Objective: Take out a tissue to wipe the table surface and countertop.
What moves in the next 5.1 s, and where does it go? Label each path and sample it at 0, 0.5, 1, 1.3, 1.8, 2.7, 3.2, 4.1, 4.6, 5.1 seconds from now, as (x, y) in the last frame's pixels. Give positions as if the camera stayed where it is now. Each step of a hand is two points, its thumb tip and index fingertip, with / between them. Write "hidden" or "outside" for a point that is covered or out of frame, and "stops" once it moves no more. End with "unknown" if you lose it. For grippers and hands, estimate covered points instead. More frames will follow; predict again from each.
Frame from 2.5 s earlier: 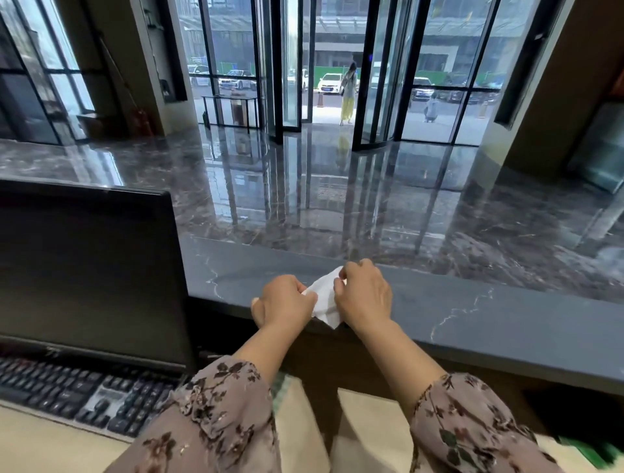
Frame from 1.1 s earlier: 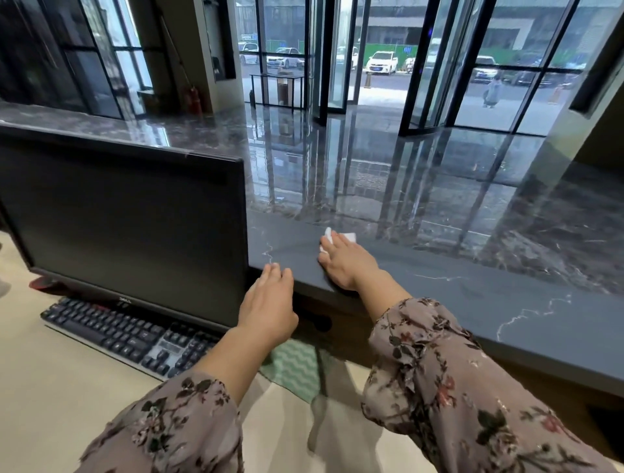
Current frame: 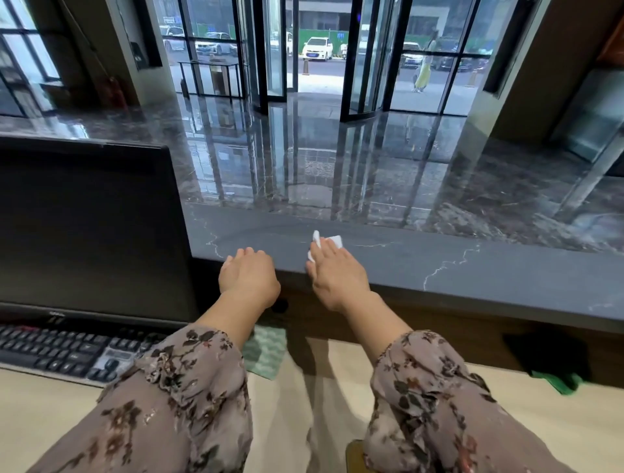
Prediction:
white tissue: (327, 245) (501, 268) (397, 231) (405, 230) (589, 269) (560, 290) (582, 306) (279, 277) (263, 267) (362, 292)
left hand: (265, 273)/(260, 260) (345, 283)/(349, 256) (357, 270)/(351, 272) (361, 263)/(350, 275) (367, 269)/(350, 276) (366, 274)/(353, 267) (364, 279)/(350, 268) (242, 298)/(258, 295) (258, 296)/(261, 304) (348, 290)/(356, 298)
right hand: (308, 261)/(312, 239) (480, 275)/(486, 263) (374, 237)/(386, 224) (390, 238)/(395, 220) (570, 277)/(570, 267) (542, 305)/(542, 274) (564, 306)/(554, 307) (284, 258)/(285, 262) (269, 258)/(266, 264) (366, 271)/(371, 271)

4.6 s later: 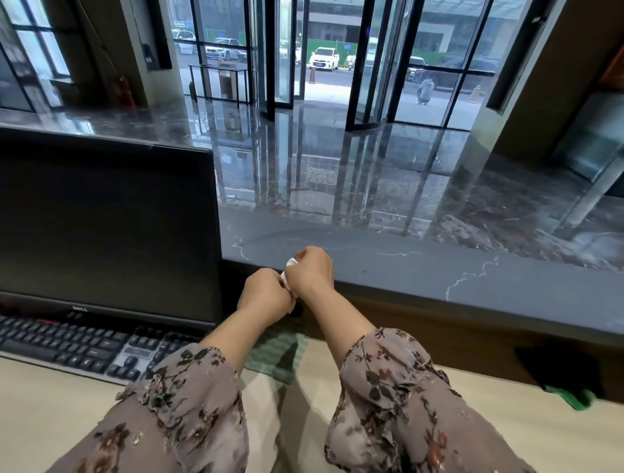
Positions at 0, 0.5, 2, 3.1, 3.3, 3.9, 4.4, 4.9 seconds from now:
white tissue: (290, 271) (387, 299) (586, 290) (598, 270) (568, 262) outside outside (613, 303)
left hand: (284, 300)/(288, 307) (374, 297)/(382, 306) (537, 324)/(523, 281) (587, 332)/(571, 288) (596, 325)/(569, 290) (601, 325)/(568, 294) (592, 322)/(567, 293) (576, 318)/(567, 291)
right hand: (295, 263)/(293, 269) (390, 280)/(396, 280) (558, 303)/(548, 276) (571, 279)/(569, 270) (556, 276)/(546, 259) outside outside (598, 324)/(585, 302)

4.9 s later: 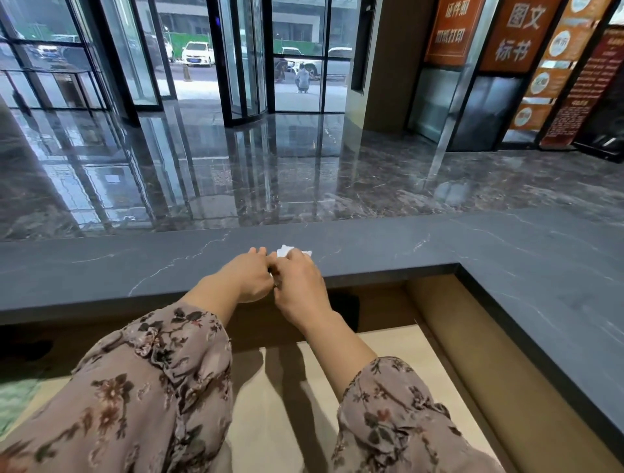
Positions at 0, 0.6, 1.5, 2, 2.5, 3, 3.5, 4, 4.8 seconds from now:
white tissue: (291, 253) (416, 249) (328, 251) (450, 266) (579, 289) (572, 308) (576, 308) (578, 330) (579, 298)
left hand: (269, 275)/(276, 250) (259, 283)/(274, 246) (264, 289)/(276, 246) (341, 303)/(346, 259) (461, 312)/(472, 265) (525, 339)/(518, 292) (553, 331)/(539, 306) (539, 332)/(531, 317) (541, 322)/(523, 285)
right hand: (279, 276)/(271, 258) (427, 267)/(421, 262) (322, 273)/(320, 259) (463, 283)/(453, 272) (615, 317)/(582, 296) (559, 342)/(537, 307) (571, 332)/(539, 312) (602, 308)/(557, 286) (590, 301)/(585, 288)

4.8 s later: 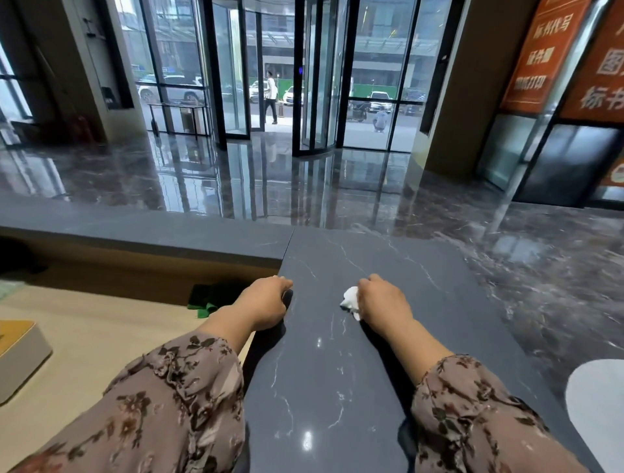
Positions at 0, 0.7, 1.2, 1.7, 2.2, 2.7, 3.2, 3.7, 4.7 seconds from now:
white tissue: (351, 301) (408, 285) (328, 275) (430, 276) (352, 255) (351, 251) (381, 245) (312, 231) (315, 234)
left hand: (273, 298)/(291, 275) (293, 298)/(298, 290) (291, 297)/(297, 287) (301, 290)/(297, 278) (302, 290)/(298, 271) (302, 291)/(294, 282) (303, 294)/(295, 279) (303, 298)/(294, 286) (304, 295)/(295, 281)
right hand: (358, 306)/(363, 295) (394, 294)/(401, 283) (311, 289)/(317, 279) (415, 284)/(424, 275) (342, 261)/(345, 252) (356, 264)/(346, 261) (375, 255)/(369, 245) (311, 237)/(310, 231) (316, 245)/(315, 242)

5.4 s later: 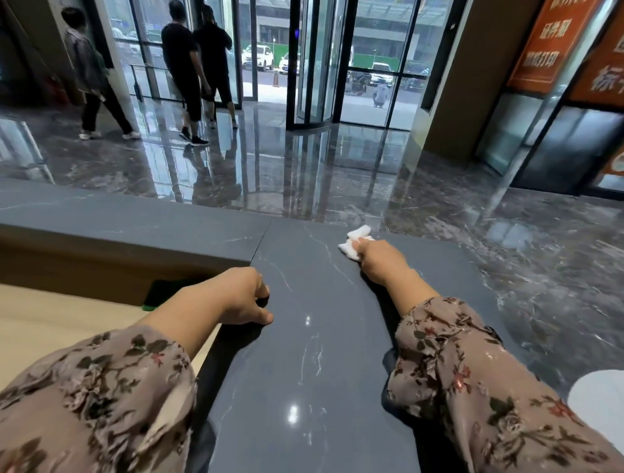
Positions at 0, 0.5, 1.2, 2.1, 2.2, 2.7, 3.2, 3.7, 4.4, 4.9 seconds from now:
white tissue: (356, 242) (434, 252) (465, 346) (257, 291) (309, 293) (471, 339) (245, 329) (347, 351) (485, 426) (227, 427)
left hand: (273, 314)/(263, 292) (274, 315)/(266, 287) (275, 314)/(265, 288) (220, 340)/(234, 341) (224, 339)/(235, 336) (214, 350)/(234, 321) (213, 353)/(237, 337) (199, 383)/(207, 385) (178, 446)/(199, 446) outside
right hand: (369, 259)/(355, 238) (428, 256)/(437, 262) (472, 345)/(484, 357) (270, 297)/(273, 281) (319, 304)/(322, 284) (487, 359)/(493, 346) (253, 335)/(263, 325) (362, 366)/(363, 346) (501, 458)/(505, 433) (211, 441)/(222, 412)

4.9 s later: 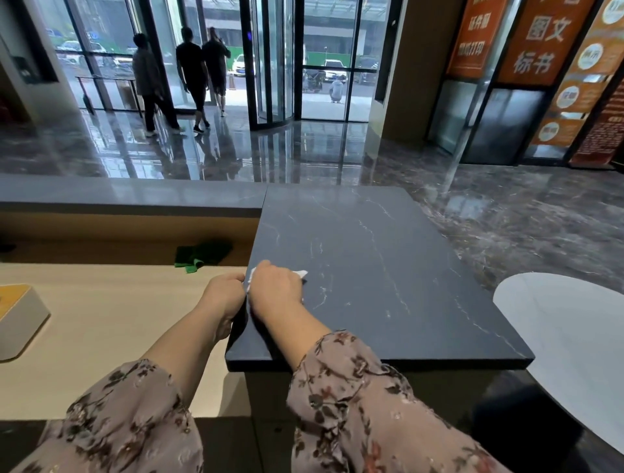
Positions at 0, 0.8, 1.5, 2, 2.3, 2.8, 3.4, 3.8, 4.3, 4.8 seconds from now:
white tissue: (275, 275) (445, 291) (296, 315) (445, 314) (445, 311) (251, 317) (425, 280) (251, 306) (324, 254) (313, 220)
left hand: (248, 293)/(266, 288) (253, 312)/(257, 311) (254, 312)/(258, 309) (245, 317)/(256, 318) (241, 315)/(258, 310) (248, 309)/(257, 317) (243, 293)/(254, 300) (231, 296)/(244, 298) (238, 258)/(242, 266) (244, 233)/(252, 237)
right hand: (268, 279)/(270, 270) (458, 304)/(464, 292) (283, 333)/(286, 312) (462, 330)/(462, 315) (462, 321)/(466, 310) (264, 324)/(263, 305) (432, 292)/(440, 281) (265, 317)/(269, 292) (333, 260)/(336, 250) (316, 228)/(322, 220)

